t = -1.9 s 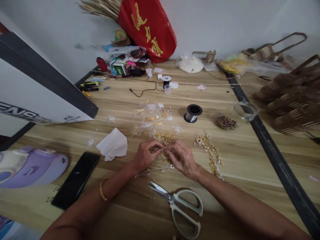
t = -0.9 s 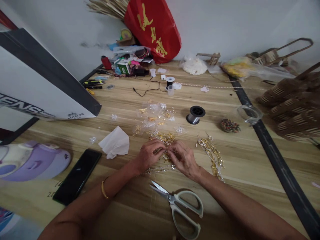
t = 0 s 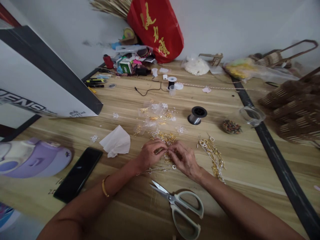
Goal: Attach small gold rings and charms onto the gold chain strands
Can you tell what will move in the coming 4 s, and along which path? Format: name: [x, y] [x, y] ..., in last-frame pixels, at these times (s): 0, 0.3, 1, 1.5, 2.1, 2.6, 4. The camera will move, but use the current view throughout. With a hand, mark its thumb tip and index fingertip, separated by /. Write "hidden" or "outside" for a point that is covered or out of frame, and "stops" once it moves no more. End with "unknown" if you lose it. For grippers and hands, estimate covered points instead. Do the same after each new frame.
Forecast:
thin strand with small gold beads: [167, 151] [168, 150] [168, 150] [169, 150] [172, 145] [168, 150] [181, 160]
left hand: [167, 149]/[168, 151] [167, 149]/[168, 150] [167, 148]/[168, 150] [167, 149]/[167, 150] [165, 146]/[165, 148] [166, 148]/[166, 151] [175, 160]/[179, 159]
right hand: [170, 152]/[169, 152] [171, 151]/[169, 152] [171, 151]/[168, 150] [171, 152]/[168, 148] [184, 143]/[179, 146] [171, 152]/[168, 151] [189, 137]/[188, 139]

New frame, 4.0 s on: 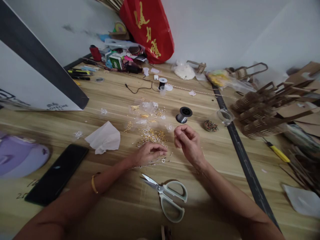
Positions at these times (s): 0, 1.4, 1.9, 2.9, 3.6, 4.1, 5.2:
thin strand with small gold beads: [170, 153] hidden [162, 152] [156, 149] stops
right hand: [178, 131]/[177, 134] [154, 167]/[149, 165] [165, 146]/[164, 149] [159, 150]/[156, 150] [159, 149]/[155, 148] stops

